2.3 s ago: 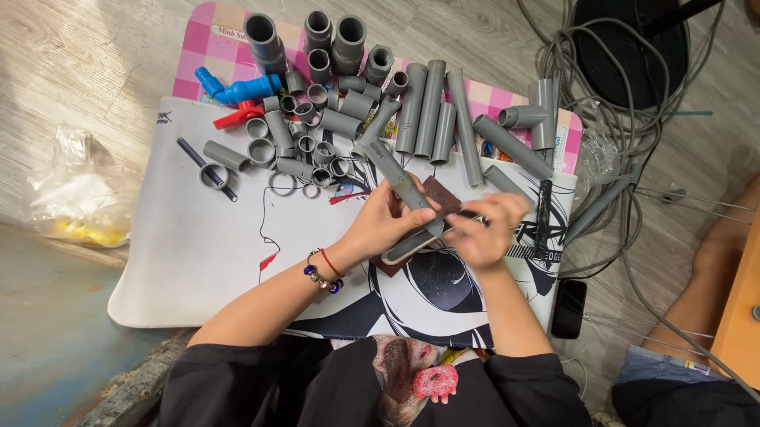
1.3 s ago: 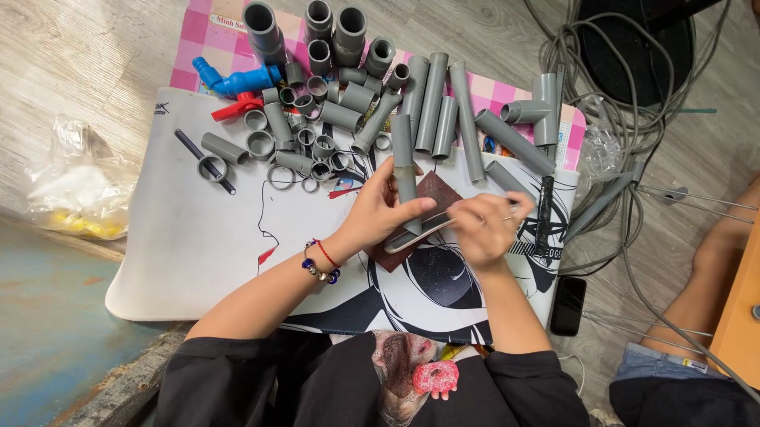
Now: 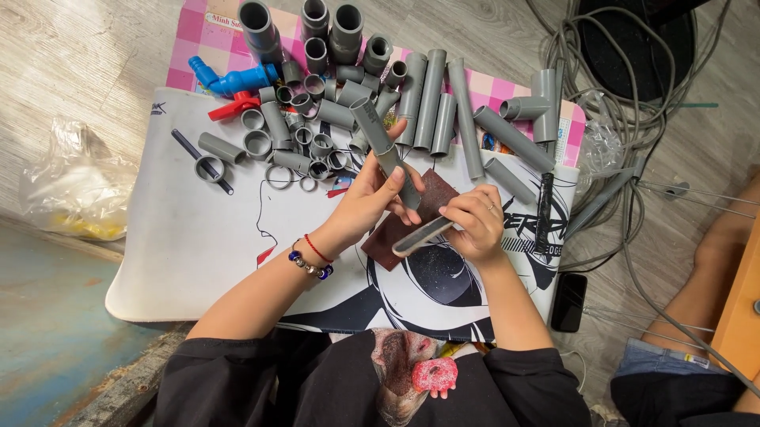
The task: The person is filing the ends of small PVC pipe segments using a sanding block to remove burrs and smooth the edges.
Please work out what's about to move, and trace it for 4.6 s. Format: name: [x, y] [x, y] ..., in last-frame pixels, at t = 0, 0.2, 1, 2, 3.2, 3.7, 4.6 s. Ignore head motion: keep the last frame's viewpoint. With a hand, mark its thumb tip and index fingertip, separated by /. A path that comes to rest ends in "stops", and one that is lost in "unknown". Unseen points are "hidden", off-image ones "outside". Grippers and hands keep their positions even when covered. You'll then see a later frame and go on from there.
gray PVC pipe with angled tip: [386, 152] [374, 153] [380, 156] [393, 152] [394, 175] [403, 183] [413, 187]
long flat sanding file: [435, 229] [545, 231] [594, 311] [481, 230] [446, 226] [435, 236] [443, 235]
left hand: [399, 168]/[401, 125] [404, 181]/[406, 146] [411, 183]/[412, 158] [418, 190]/[424, 164] [430, 216]/[431, 181] [434, 227]/[436, 195] [444, 227]/[452, 193]
right hand: [431, 221]/[440, 207] [544, 194]/[551, 198] [580, 314]/[586, 307] [491, 258]/[487, 238] [460, 215]/[462, 203] [457, 224]/[461, 209] [456, 227]/[467, 206]

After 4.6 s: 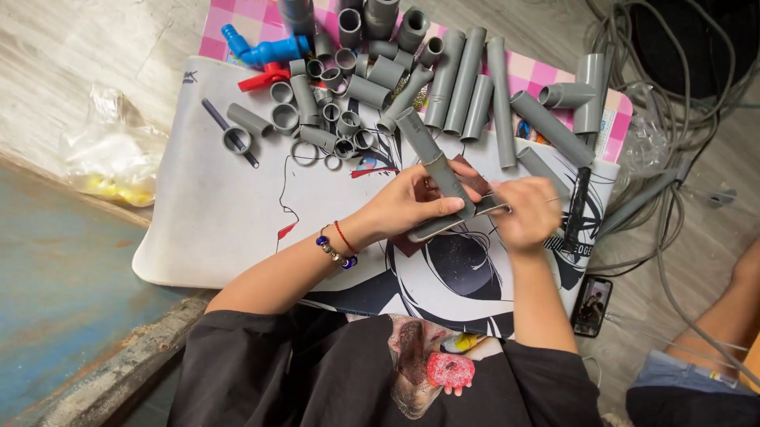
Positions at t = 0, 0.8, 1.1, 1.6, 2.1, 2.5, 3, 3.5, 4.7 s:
gray PVC pipe with angled tip: [435, 163] [432, 163] [419, 144] [425, 158] [431, 157] [425, 152] [420, 149] [436, 164] [434, 165]
long flat sanding file: [463, 216] [440, 224] [559, 174] [478, 218] [454, 245] [415, 228] [463, 205] [423, 234] [442, 223]
left hand: [464, 206]/[476, 172] [459, 202]/[470, 172] [441, 178]/[456, 148] [453, 195]/[467, 156] [453, 195]/[466, 158] [447, 197]/[457, 161] [449, 193]/[457, 157] [462, 200]/[471, 166] [455, 194]/[468, 166]
right hand: [477, 207]/[491, 188] [452, 212]/[474, 203] [544, 173]/[538, 184] [509, 180]/[514, 189] [490, 205]/[486, 206] [458, 203]/[463, 194] [494, 191]/[492, 177] [458, 198]/[468, 202] [475, 213]/[483, 197]

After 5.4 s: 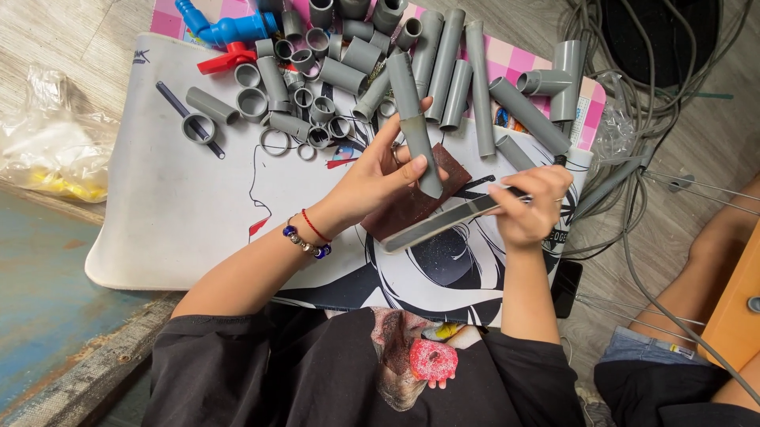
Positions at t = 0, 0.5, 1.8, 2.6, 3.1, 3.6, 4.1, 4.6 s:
gray PVC pipe with angled tip: [413, 125] [425, 142] [428, 141] [427, 140] [418, 134] [421, 142] [415, 136] [421, 141]
long flat sanding file: [454, 216] [445, 201] [467, 191] [446, 201] [428, 213] [435, 203] [454, 194] [429, 204]
left hand: [427, 160]/[429, 101] [438, 180]/[442, 123] [437, 180]/[435, 128] [434, 179]/[432, 125] [433, 168]/[440, 120] [432, 171]/[444, 128] stops
right hand: [487, 204]/[491, 184] [476, 198]/[487, 176] [490, 186]/[508, 168] [477, 185]/[491, 180] [470, 206]/[467, 197] [462, 197]/[474, 185] [472, 190]/[487, 179] [456, 195]/[470, 190]

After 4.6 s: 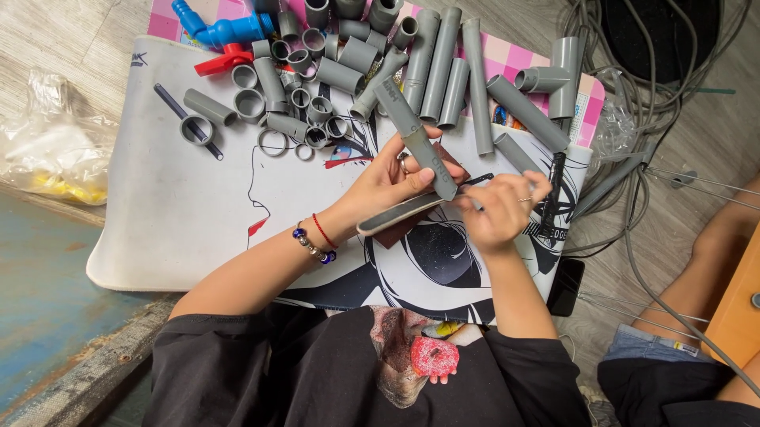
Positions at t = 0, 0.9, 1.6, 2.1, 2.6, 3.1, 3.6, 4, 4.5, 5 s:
gray PVC pipe with angled tip: [416, 139] [437, 146] [431, 145] [412, 140] [420, 144] [419, 145] [407, 135] [410, 143] [402, 158] [404, 161]
long flat sanding file: [425, 202] [433, 209] [553, 151] [450, 197] [439, 204] [430, 215] [585, 150] [437, 209] [446, 197] [446, 200]
left hand: [429, 167]/[437, 127] [433, 181]/[447, 139] [437, 179]/[446, 132] [427, 172]/[431, 120] [433, 175]/[437, 123] [434, 179]/[433, 127] [427, 166]/[424, 122] [428, 182]/[421, 135] [434, 194]/[421, 164] [435, 192]/[419, 166]
right hand: [452, 193]/[467, 187] [461, 207]/[470, 191] [554, 176]/[551, 174] [487, 193]/[500, 181] [492, 192]/[499, 185] [453, 212]/[465, 196] [579, 175]/[558, 181] [460, 208]/[476, 195] [463, 196]/[483, 189] [458, 198]/[477, 186]

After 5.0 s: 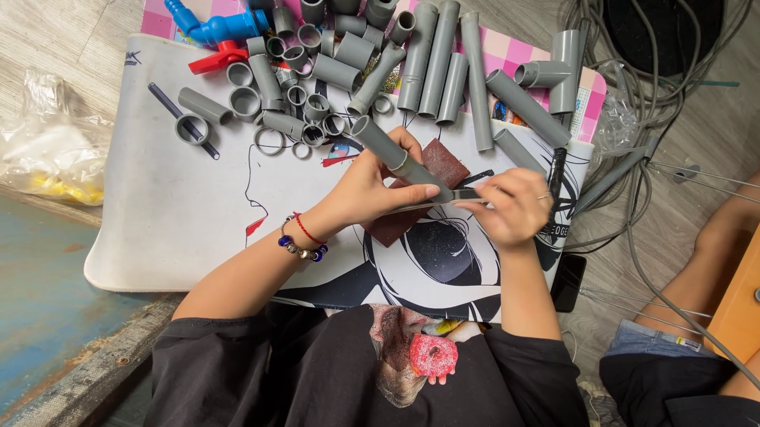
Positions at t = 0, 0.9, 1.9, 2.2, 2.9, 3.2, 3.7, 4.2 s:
gray PVC pipe with angled tip: [401, 159] [397, 159] [398, 164] [394, 165] [417, 130] [424, 140] stops
long flat sanding file: [444, 198] [465, 192] [468, 193] [493, 170] [481, 182] [468, 198] [457, 200] [434, 211]
left hand: [432, 190]/[417, 163] [433, 189]/[415, 163] [434, 193]/[419, 168] [429, 189]/[414, 165] [431, 176]/[429, 98] [430, 182]/[432, 112] [432, 186]/[435, 116] [434, 187]/[438, 117]
right hand: [456, 196]/[476, 183] [472, 197]/[492, 181] [467, 198]/[487, 186] [512, 167]/[533, 172] [502, 185]/[523, 170] [490, 193]/[507, 179] [483, 192]/[504, 170] [457, 205]/[474, 179]

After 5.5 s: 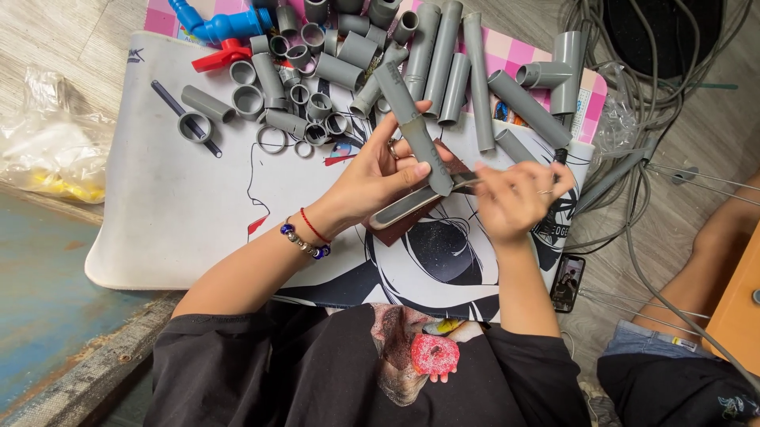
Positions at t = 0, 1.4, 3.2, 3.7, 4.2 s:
long flat sanding file: [433, 192] [456, 192] hidden hidden hidden
right hand: [472, 166]/[476, 169] [488, 181]/[494, 178] unknown

